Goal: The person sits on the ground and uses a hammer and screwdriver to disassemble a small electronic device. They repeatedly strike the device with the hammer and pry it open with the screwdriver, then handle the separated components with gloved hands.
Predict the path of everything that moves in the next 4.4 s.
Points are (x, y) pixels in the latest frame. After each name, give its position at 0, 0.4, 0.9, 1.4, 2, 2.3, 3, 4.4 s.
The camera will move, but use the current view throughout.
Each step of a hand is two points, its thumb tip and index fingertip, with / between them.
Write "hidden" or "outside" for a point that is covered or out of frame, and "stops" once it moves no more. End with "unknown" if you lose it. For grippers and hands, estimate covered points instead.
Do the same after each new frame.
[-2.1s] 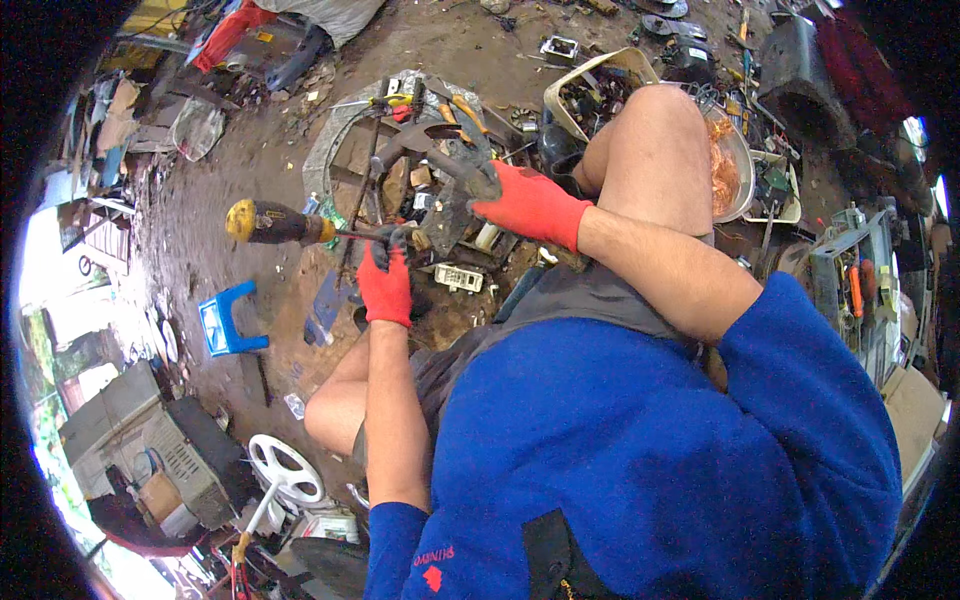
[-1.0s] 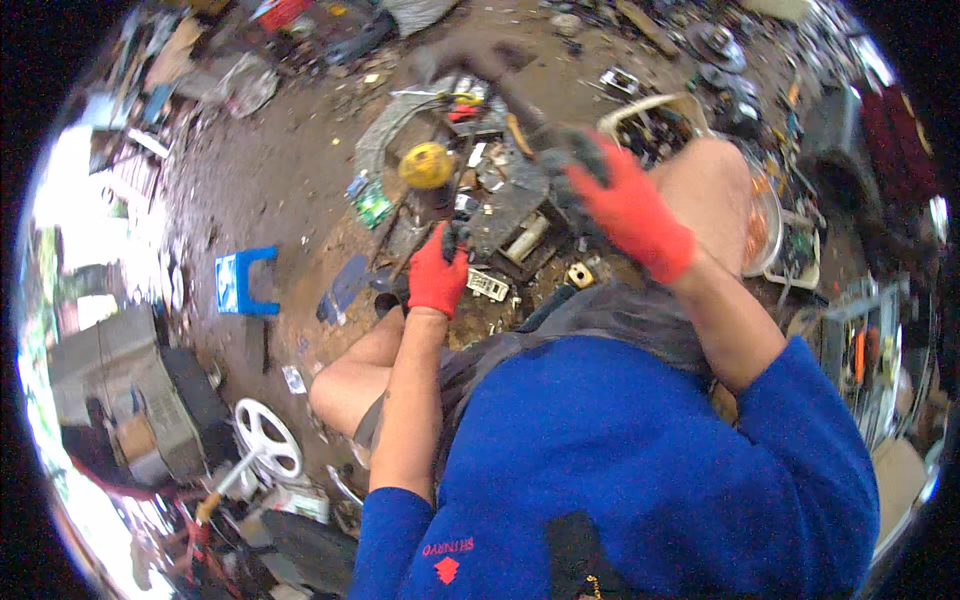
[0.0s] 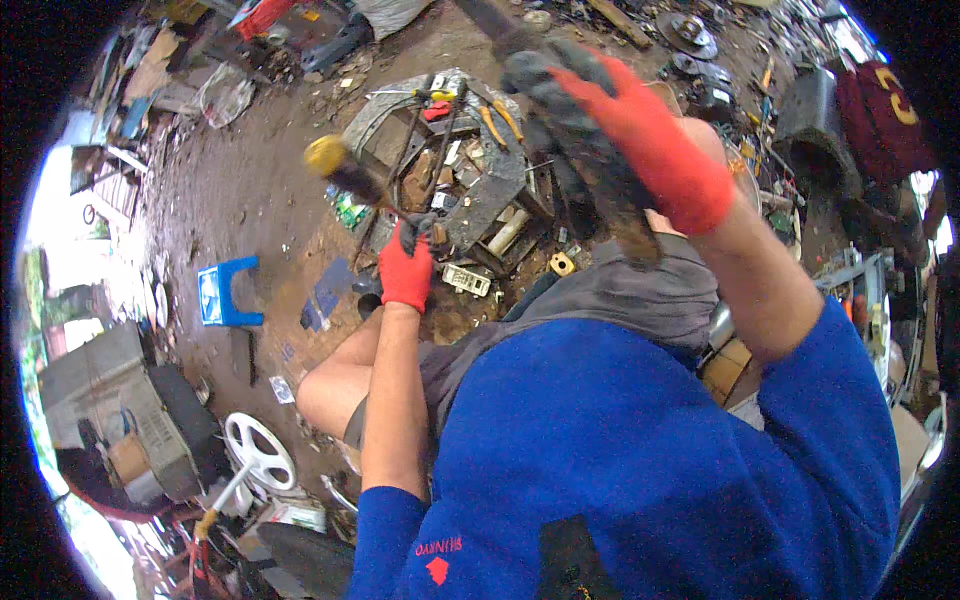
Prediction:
claw hammer: (533, 67) (481, 188) (431, 208) stops
large yellow and black screwdriver: (372, 192) (329, 209) (302, 269) (335, 261) (336, 250) (341, 246) (304, 324) (311, 319)
left hand: (425, 232)/(420, 221) (408, 232)/(406, 224) (382, 250)/(385, 241) (336, 258)/(352, 255) (334, 260)/(344, 257) (336, 257)/(345, 258) (378, 308)/(390, 284) (381, 305)/(390, 293)
right hand: (553, 71)/(538, 58) (480, 215)/(491, 190) (428, 238)/(450, 212) (437, 233)/(460, 198) (438, 235)/(456, 201) stops

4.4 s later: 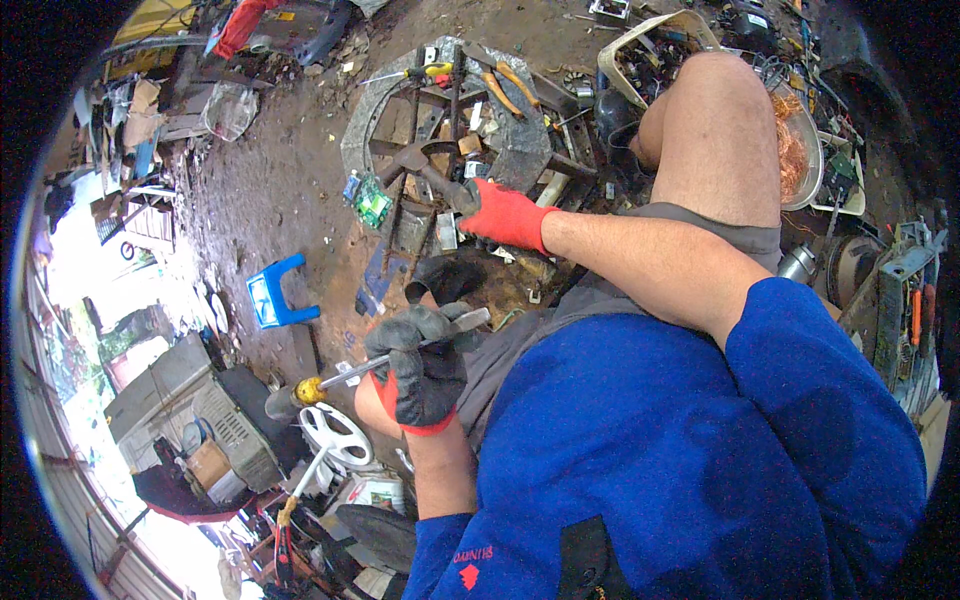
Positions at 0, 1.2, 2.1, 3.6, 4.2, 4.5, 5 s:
claw hammer: (454, 193) (454, 188) (467, 179) (552, 152) (473, 151) outside (437, 81)
large yellow and black screwdriver: (327, 382) (360, 281) (421, 265) (519, 191) (442, 156) (442, 151) (385, 212)
left hand: (393, 353)/(402, 336) (442, 232)/(437, 217) (463, 226)/(458, 206) (479, 215)/(456, 193) (463, 213)/(442, 195) (464, 210)/(445, 193) (453, 219)/(445, 206)
right hand: (463, 226)/(480, 187) (464, 226)/(482, 180) (472, 213)/(476, 179) (627, 237)/(592, 148) (541, 269)/(467, 170) (437, 253)/(322, 33) (440, 125)/(448, 66)

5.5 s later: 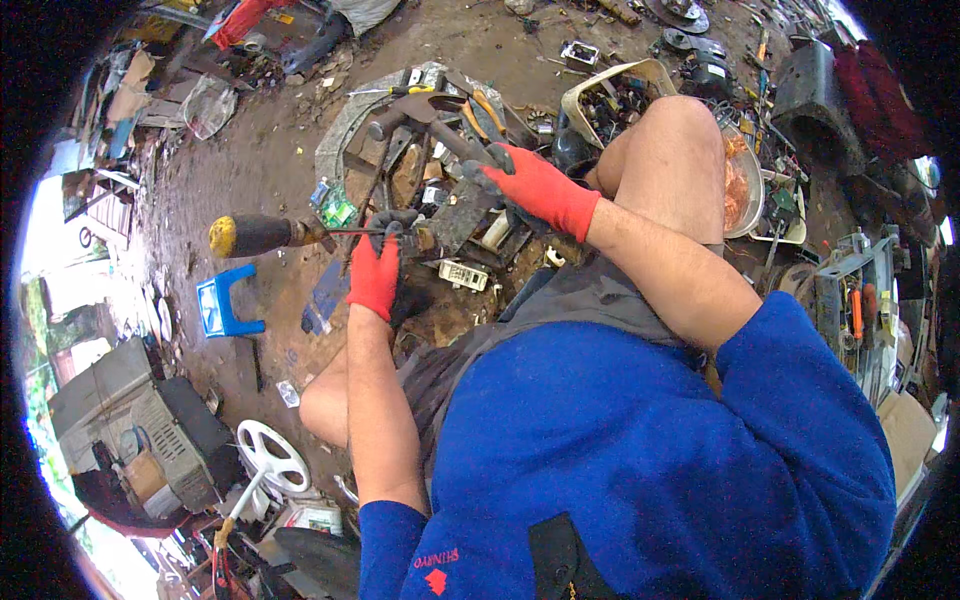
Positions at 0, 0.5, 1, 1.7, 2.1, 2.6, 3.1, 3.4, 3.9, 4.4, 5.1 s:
claw hammer: (473, 154) (461, 164) (454, 156) (442, 163) (457, 150) (459, 179) (451, 191) (442, 206) (442, 206) (442, 206) hidden
large yellow and black screwdriver: (305, 231) (320, 237) (355, 214) (377, 194) (376, 203) (367, 211) (368, 264) (498, 174) (503, 156) (458, 200) (436, 211)
small metal electronic component: (425, 240) (425, 240) (425, 240) (425, 240) (425, 240) (425, 240) (411, 235) (403, 232) (413, 231) (409, 237) (418, 234)
left hand: (393, 229)/(394, 220) (400, 236)/(395, 221) (413, 238)/(401, 224) (421, 240)/(394, 220) (423, 231)/(405, 220) (417, 241)/(394, 229) (437, 241)/(409, 207) (445, 242)/(413, 206) (442, 248)/(403, 212) (431, 258)/(392, 223) (428, 256)/(401, 223)
right hand: (479, 172)/(479, 158) (472, 182)/(476, 166) (472, 172)/(477, 145) (487, 203)/(483, 115) (467, 170)/(483, 138) (470, 198)/(471, 163) (385, 298)/(329, 251) (525, 176)/(516, 150) (532, 140)/(534, 107) (481, 202)/(462, 124) (449, 237)/(403, 188)

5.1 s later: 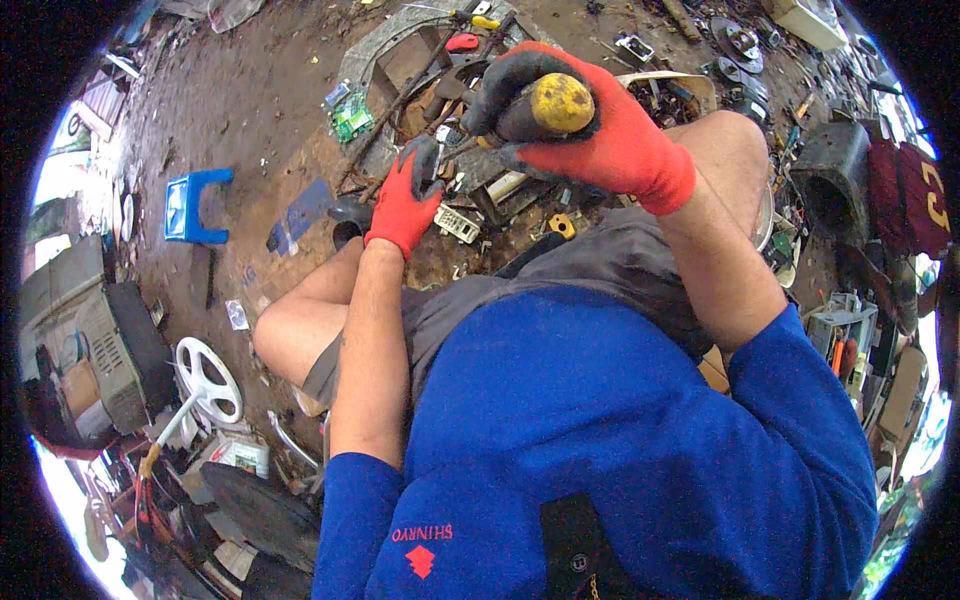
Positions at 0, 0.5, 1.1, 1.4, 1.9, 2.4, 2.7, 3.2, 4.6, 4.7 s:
claw hammer: hidden hidden hidden hidden hidden (505, 120) (504, 121) (519, 91) (494, 109) (494, 106)
large yellow and black screwdriver: (518, 123) (518, 130) (513, 135) (506, 130) (419, 115) (321, 175) (338, 170) (407, 143) (284, 156) (287, 158)
right hand: (519, 156)/(490, 86) (525, 162)/(490, 91) (535, 163)/(489, 102) (518, 164)/(475, 102) (440, 168)/(390, 89) (534, 153)/(529, 113) (532, 164)/(530, 128) (541, 153)/(556, 101) (501, 154)/(512, 119) (502, 152)/(511, 120)

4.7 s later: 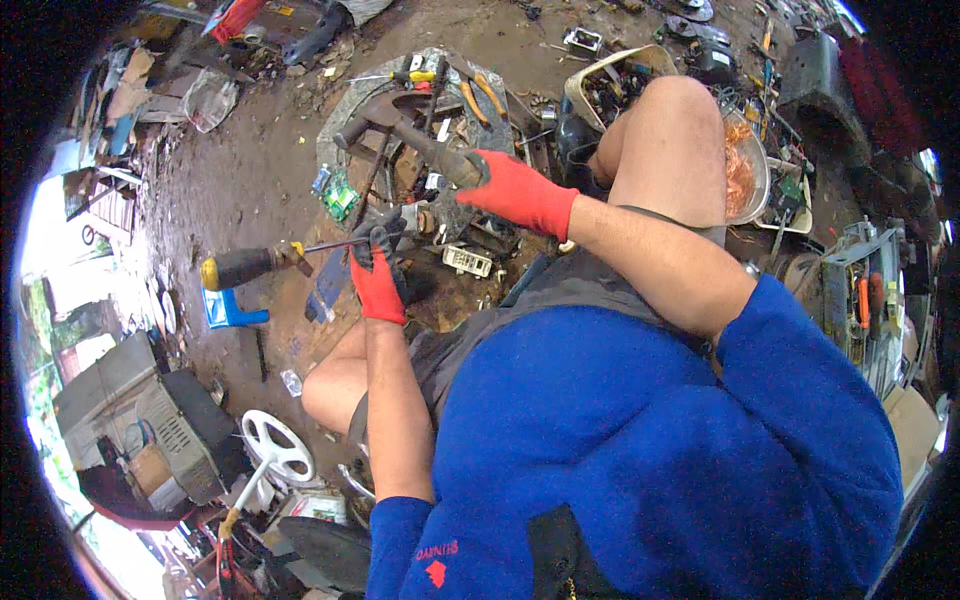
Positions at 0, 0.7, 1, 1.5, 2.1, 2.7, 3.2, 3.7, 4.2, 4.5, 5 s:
claw hammer: (442, 159) (443, 152) (437, 149) (371, 148) (422, 149) (431, 176) (419, 189) stops
large yellow and black screwdriver: (288, 255) (335, 249) (339, 230) (348, 206) (324, 206) (331, 243) (298, 271) (260, 251) (263, 235) (255, 320) (305, 301)
left hand: (378, 236)/(372, 225) (402, 235)/(387, 219) (405, 227)/(404, 211) (407, 229)/(402, 218) (398, 218)/(391, 209) (393, 234)/(380, 225) (383, 228)/(390, 220) (342, 248)/(369, 247) (333, 272)/(362, 264) (343, 254)/(343, 242) (385, 252)/(379, 243)
right hand: (460, 200)/(464, 165) (456, 191)/(472, 151) (452, 194)/(465, 149) (469, 204)/(427, 110) (472, 175)/(466, 123) (431, 215)/(448, 185) (432, 222)/(443, 192) stops

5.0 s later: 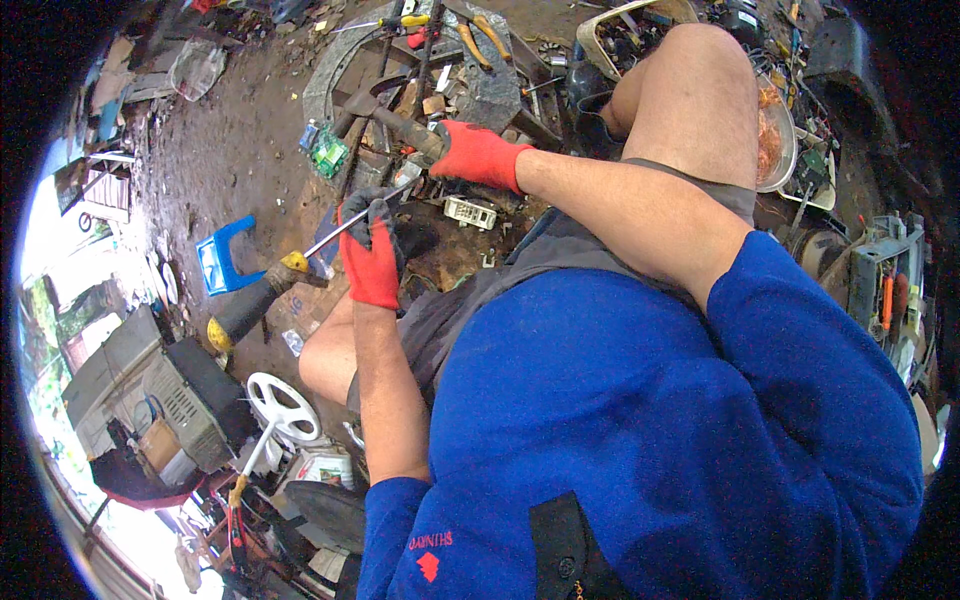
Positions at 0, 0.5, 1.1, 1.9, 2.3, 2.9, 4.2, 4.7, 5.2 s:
claw hammer: (415, 135) (414, 136) (414, 136) (416, 135) (416, 135) (414, 136) (472, 61) (459, 60) (476, 99)
large yellow and black screwdriver: (293, 265) (312, 258) (341, 259) (338, 251) (338, 248) (355, 217) (484, 88) (392, 111) (287, 177)
left hand: (378, 208)/(372, 198) (386, 205)/(384, 190) (404, 205)/(399, 186) (409, 200)/(405, 177) (406, 197)/(401, 177) (422, 189)/(412, 162) (429, 187)/(419, 163) (385, 220)/(359, 204) (341, 257)/(342, 251)
right hand: (434, 171)/(438, 140) (432, 170)/(433, 142) (434, 169)/(429, 142) (432, 172)/(436, 140) (430, 174)/(437, 137) (429, 172)/(432, 142) (574, 140)/(546, 29) (466, 87)/(485, 59) (488, 120)/(513, 98)

